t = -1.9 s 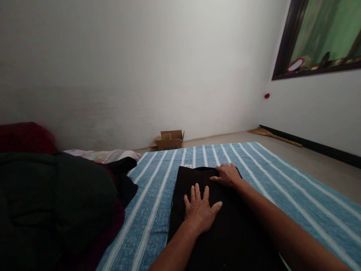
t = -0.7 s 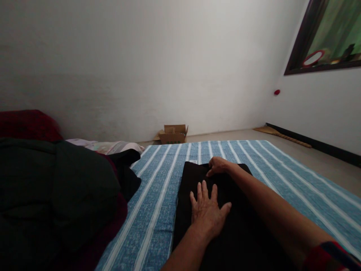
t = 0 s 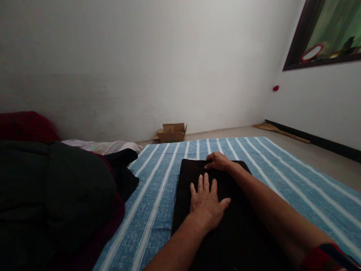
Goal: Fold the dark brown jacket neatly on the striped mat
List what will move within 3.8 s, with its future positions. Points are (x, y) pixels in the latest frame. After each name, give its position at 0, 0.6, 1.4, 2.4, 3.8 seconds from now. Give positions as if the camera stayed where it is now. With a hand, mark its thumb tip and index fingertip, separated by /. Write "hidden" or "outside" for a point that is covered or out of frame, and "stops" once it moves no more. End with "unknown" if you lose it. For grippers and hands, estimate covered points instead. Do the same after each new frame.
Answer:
dark brown jacket: (221, 209) (225, 214) (231, 218) stops
left hand: (229, 199)/(215, 180) (230, 197)/(213, 179) (231, 198)/(212, 178) (228, 193)/(213, 179) (217, 181)/(218, 174)
right hand: (206, 168)/(207, 166) (208, 167)/(218, 165) (219, 177)/(219, 169) (227, 253)/(227, 222) outside/(224, 234)

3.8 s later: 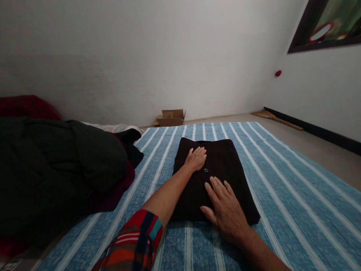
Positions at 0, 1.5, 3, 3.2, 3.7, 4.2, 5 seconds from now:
right hand: (202, 208)/(204, 185) (191, 203)/(187, 207) (203, 252)/(205, 265) (201, 241)/(203, 250) (229, 178)/(229, 183) (241, 176)/(240, 167) (196, 206)/(189, 192)

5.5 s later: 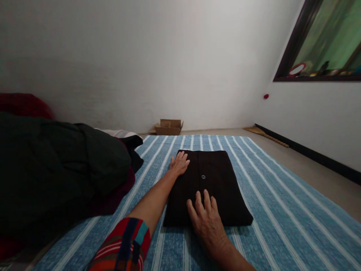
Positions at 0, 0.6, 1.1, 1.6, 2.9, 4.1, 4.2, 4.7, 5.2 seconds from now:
left hand: (189, 161)/(188, 156) (178, 154)/(178, 157) (183, 150)/(182, 153) (185, 150)/(184, 149) (186, 144)/(179, 145) (183, 148)/(181, 149) (183, 150)/(182, 150) (182, 151)/(179, 150) (179, 148)/(176, 153)
right hand: (195, 214)/(188, 202) (191, 214)/(187, 202) (190, 213)/(187, 203) (193, 211)/(187, 204) (191, 207)/(187, 203) (193, 209)/(188, 203) (193, 209)/(188, 202) (192, 209)/(188, 202) (190, 210)/(187, 202)

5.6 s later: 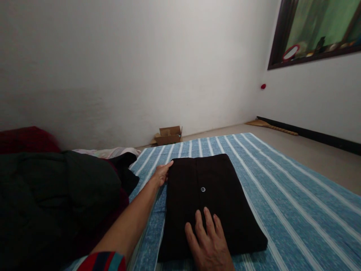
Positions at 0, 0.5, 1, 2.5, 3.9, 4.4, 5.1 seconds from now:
dark brown jacket: (206, 202) (206, 202) hidden (207, 202) (206, 210) outside (207, 218)
left hand: (176, 163)/(173, 168) (177, 178)/(173, 181) unknown
right hand: (191, 239)/(187, 225) (190, 240)/(187, 225) (190, 239)/(187, 225) (190, 238)/(187, 224) (201, 242)/(184, 223) outside (233, 261)/(235, 230)

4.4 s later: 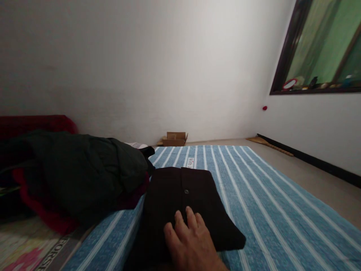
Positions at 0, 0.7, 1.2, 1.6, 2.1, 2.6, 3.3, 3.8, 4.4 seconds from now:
dark brown jacket: (185, 213) (206, 200) (207, 202) (207, 204) (197, 208) (196, 215) (195, 213) (196, 210) (198, 216)
right hand: (169, 239)/(166, 226) (223, 218)/(226, 207) (242, 216)/(239, 214) (242, 203)/(243, 205) (233, 237)/(234, 235) (237, 233)/(240, 241) (216, 175)/(216, 178) (219, 176)/(222, 173) (222, 179)/(225, 177)

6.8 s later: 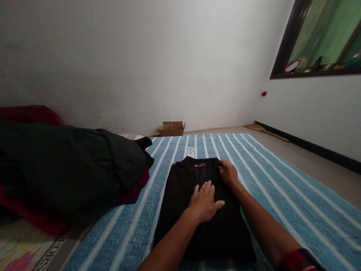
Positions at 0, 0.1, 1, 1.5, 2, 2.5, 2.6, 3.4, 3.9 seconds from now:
left hand: (225, 202)/(216, 187) (225, 202)/(216, 187) (221, 213)/(220, 202) (221, 214)/(223, 207) (199, 194)/(201, 188) (210, 211)/(206, 196) (209, 214)/(205, 197) (201, 216)/(203, 203) (199, 215)/(202, 206)
right hand: (221, 167)/(218, 163) (220, 167)/(216, 164) (212, 185)/(213, 180) (213, 186)/(213, 182) (213, 187)/(214, 188) (212, 188)/(214, 186) (213, 188)/(214, 185) (212, 201)/(204, 204) (210, 205)/(206, 206)

